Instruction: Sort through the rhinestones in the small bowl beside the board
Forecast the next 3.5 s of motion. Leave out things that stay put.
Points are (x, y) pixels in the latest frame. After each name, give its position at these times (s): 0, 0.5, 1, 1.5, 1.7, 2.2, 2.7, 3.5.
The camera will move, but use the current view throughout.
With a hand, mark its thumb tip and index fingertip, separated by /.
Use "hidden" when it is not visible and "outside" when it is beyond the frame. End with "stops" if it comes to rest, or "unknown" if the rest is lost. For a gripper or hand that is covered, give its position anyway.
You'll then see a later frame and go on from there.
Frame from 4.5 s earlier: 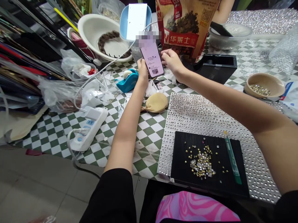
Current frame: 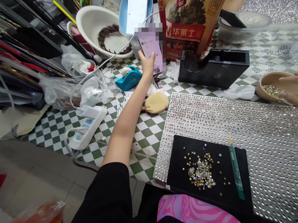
left hand: (151, 53)/(148, 50) (141, 46)/(151, 52) (141, 48)/(147, 49) (149, 58)/(148, 51) (144, 52)/(147, 50) (147, 56)/(148, 50) (147, 54)/(147, 49) (150, 54)/(148, 49)

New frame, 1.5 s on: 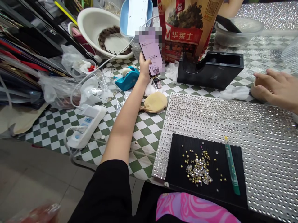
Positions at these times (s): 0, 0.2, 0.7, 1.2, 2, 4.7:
left hand: (149, 60)/(148, 52) (144, 53)/(147, 52) (146, 57)/(148, 51) (147, 55)/(147, 50) (150, 55)/(148, 51) (150, 58)/(148, 51)

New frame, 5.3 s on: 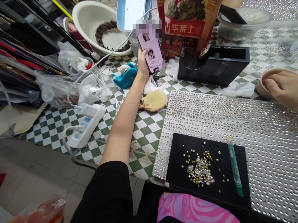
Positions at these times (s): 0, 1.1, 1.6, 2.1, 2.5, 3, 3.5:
left hand: (145, 50)/(146, 47) (146, 52)/(145, 46) (150, 57)/(147, 47) (150, 58)/(147, 47) (148, 50)/(147, 45) (148, 50)/(146, 43) (151, 55)/(147, 46)
right hand: (266, 82)/(263, 86) (262, 82)/(266, 91) (264, 83)/(265, 88) (269, 84)/(275, 88) (269, 83)/(267, 87) (257, 87)/(261, 88) (257, 86)/(262, 88)

